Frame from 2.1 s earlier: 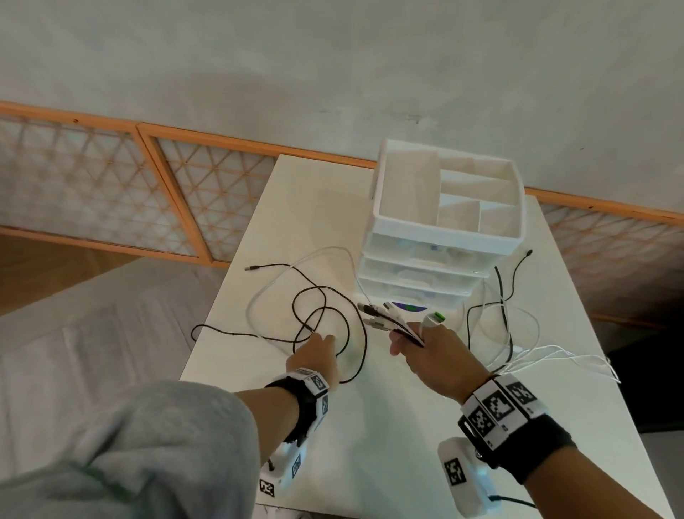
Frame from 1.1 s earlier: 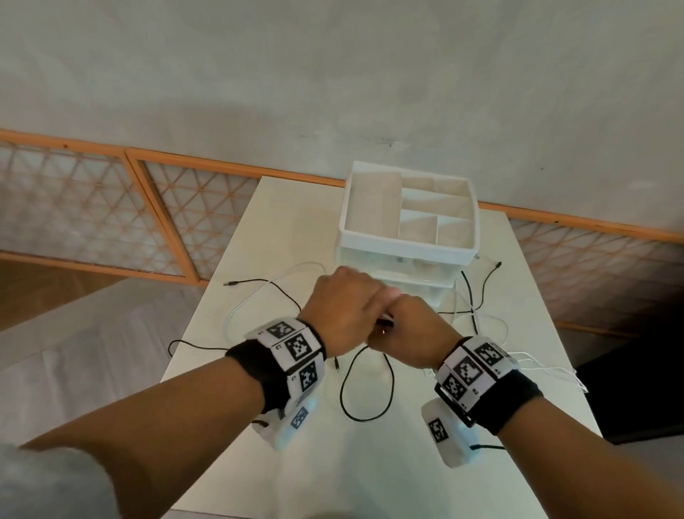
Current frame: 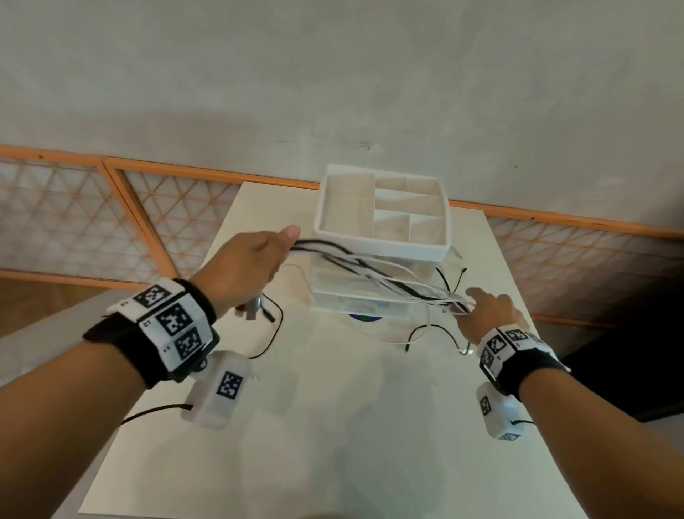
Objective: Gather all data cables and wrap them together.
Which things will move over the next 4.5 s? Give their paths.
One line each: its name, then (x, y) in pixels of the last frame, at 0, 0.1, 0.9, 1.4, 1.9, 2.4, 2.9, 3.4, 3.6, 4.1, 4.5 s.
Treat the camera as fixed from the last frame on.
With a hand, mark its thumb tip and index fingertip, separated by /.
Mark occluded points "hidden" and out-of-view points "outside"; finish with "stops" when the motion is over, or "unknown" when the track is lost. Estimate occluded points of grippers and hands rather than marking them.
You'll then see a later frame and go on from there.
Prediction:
bundle of black and white cables: (379, 275) (384, 293) (375, 336) (364, 337) (383, 328) (384, 322) (390, 318) (388, 330) (393, 311) (389, 287) (372, 296)
white data cable: (235, 289) (235, 289) (235, 289) (235, 289) (235, 289) (386, 288) (423, 237) (482, 211) (499, 245) hidden hidden
left hand: (299, 225)/(278, 267) (296, 267)/(273, 301) (366, 333)/(362, 341) (304, 343)/(300, 350) (346, 315)/(337, 322) (326, 307)/(325, 320) (327, 292)/(321, 309) (332, 309)/(311, 332) (342, 277)/(325, 304) (369, 259)/(364, 293) (356, 277)/(352, 307)
right hand: (459, 307)/(464, 297) (472, 293)/(460, 290) (350, 356)/(342, 324) (389, 354)/(396, 330) (332, 334)/(332, 328) (423, 281)/(415, 284) (486, 212)/(469, 226) (525, 146)/(499, 157) (465, 276)/(460, 270) (393, 287)/(394, 271) (375, 300)/(377, 293)

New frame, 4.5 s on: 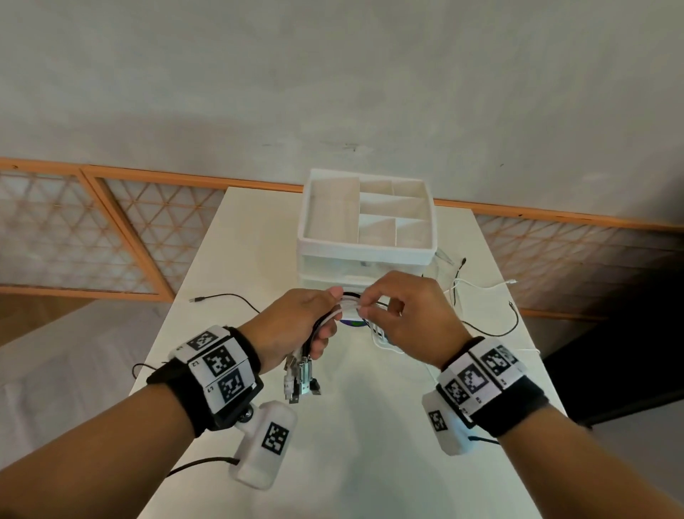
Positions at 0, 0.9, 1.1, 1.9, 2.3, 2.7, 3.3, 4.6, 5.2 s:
bundle of black and white cables: (358, 305) (376, 327) (358, 352) (386, 350) (383, 344) (371, 342) (386, 339) (390, 288) (379, 309)
black data cable: (248, 304) (248, 304) (248, 304) (218, 345) (233, 320) (262, 378) (339, 447) hidden hidden
left hand: (341, 287)/(337, 317) (297, 346)/(303, 362) (282, 362)/(291, 367) (231, 370)/(236, 363) (305, 374)/(299, 376) (304, 381)/(300, 367) (348, 322)/(347, 324) (328, 258)/(309, 301) (327, 268)/(290, 296)
right hand: (361, 309)/(362, 302) (431, 320)/(431, 317) (382, 374)/(386, 326) (320, 341)/(335, 356) (321, 321)/(320, 327) (334, 312)/(329, 311) (354, 326)/(350, 331) (479, 291)/(471, 298) (417, 328)/(413, 279)

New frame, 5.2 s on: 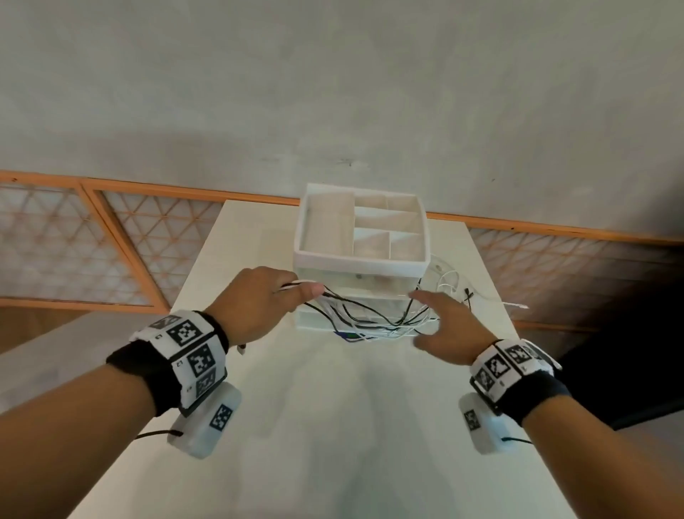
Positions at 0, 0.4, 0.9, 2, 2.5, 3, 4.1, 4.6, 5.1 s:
bundle of black and white cables: (374, 321) (356, 309) (340, 310) (366, 328) (355, 324) (344, 287) (363, 295) (357, 294) (346, 288)
left hand: (322, 281)/(285, 308) (321, 280)/(300, 318) (316, 287)/(303, 328) (289, 265)/(275, 295) (288, 244)/(279, 276) (299, 263)/(287, 298) (345, 254)/(328, 287) (330, 254)/(307, 286) (317, 229)/(281, 260)
right hand: (411, 340)/(407, 291) (369, 317)/(381, 325) (343, 310)/(348, 309) (438, 327)/(447, 341) (395, 386)/(400, 336) (377, 296)/(366, 289) (396, 322)/(421, 321) (400, 305)/(417, 317) (396, 332)/(406, 339)

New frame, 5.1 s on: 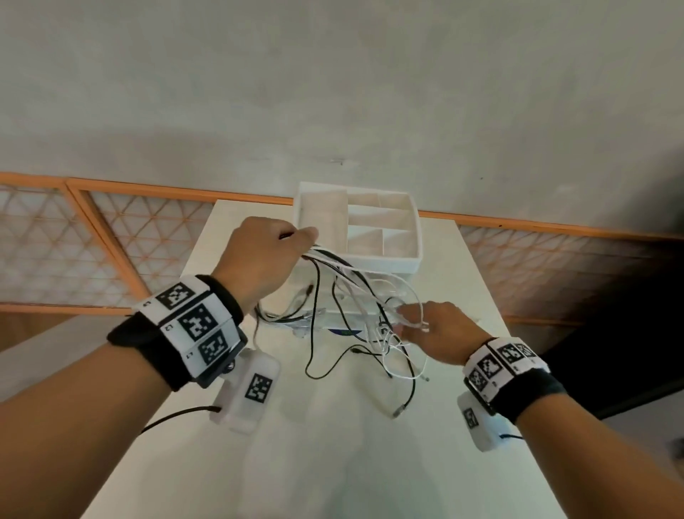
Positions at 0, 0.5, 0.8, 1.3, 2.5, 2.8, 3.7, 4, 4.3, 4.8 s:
bundle of black and white cables: (342, 284) (338, 288) (340, 290) (348, 297) (350, 284) (339, 290) (358, 307) (344, 278) (358, 319) (331, 303)
left hand: (313, 226)/(278, 257) (282, 233)/(261, 266) (309, 228)/(284, 261) (268, 271)/(253, 296) (316, 227)/(317, 240) (339, 243)/(337, 256) (311, 277)/(289, 299) (295, 214)/(267, 253) (324, 290)/(285, 306) (304, 246)/(264, 272)
right hand: (391, 327)/(401, 334) (418, 292)/(451, 316) (429, 313)/(426, 324) (430, 264)/(447, 301) (406, 327)/(415, 291) (351, 284)/(351, 272) (474, 232)/(467, 243) (429, 312)/(437, 332) (469, 259)/(455, 243) (438, 295)/(469, 263)

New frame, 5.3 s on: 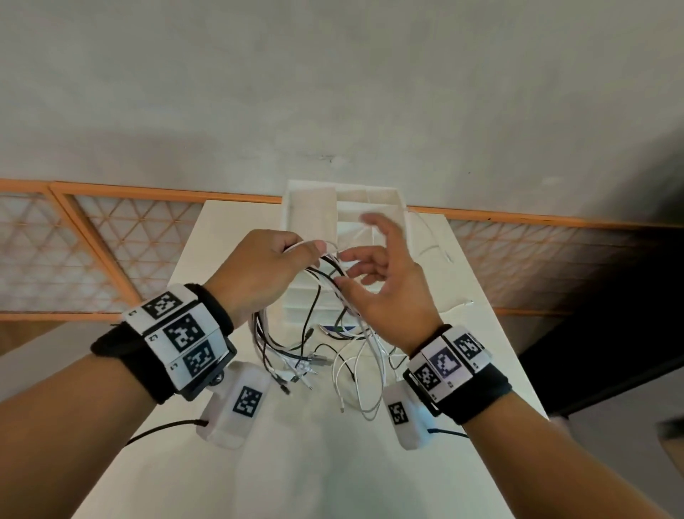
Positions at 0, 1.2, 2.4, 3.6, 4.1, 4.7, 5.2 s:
bundle of black and white cables: (326, 294) (341, 276) (332, 294) (318, 302) (304, 292) (325, 296) (311, 273)
left hand: (323, 237)/(315, 267) (314, 224)/(277, 261) (274, 258)/(245, 284) (262, 285)/(246, 298) (243, 237)/(224, 260) (301, 239)/(274, 267) (308, 196)/(277, 214)
right hand: (338, 278)/(361, 223) (398, 294)/(428, 317) (449, 256)/(444, 256) (483, 220)/(464, 222) (389, 344)/(421, 347) (472, 236)/(467, 245) (430, 301)/(436, 290)

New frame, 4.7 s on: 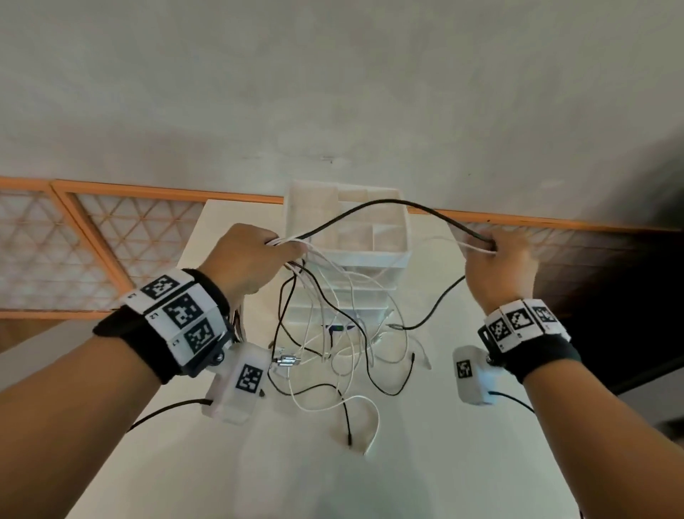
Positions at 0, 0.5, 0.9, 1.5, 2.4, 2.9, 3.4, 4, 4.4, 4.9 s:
bundle of black and white cables: (326, 294) (313, 271) (314, 251) (311, 248) (306, 254) (303, 254) (316, 269) (316, 291) (323, 238) (355, 267)
left hand: (303, 238)/(276, 265) (311, 194)/(280, 212) (302, 159)/(253, 175) (279, 165)/(249, 201) (289, 177)/(266, 203) (269, 166)/(265, 199) (279, 193)/(271, 224) (326, 221)/(294, 255) (328, 182)/(280, 223) (298, 241)/(262, 281)
right hand: (471, 237)/(466, 245) (429, 300)/(435, 290) (347, 350)/(358, 360) (419, 315)/(434, 339) (369, 327)/(389, 342) (416, 369)/(433, 380) (475, 245)/(469, 246) (355, 285)/(375, 214) (368, 306)/(386, 316) (435, 287)/(446, 261)

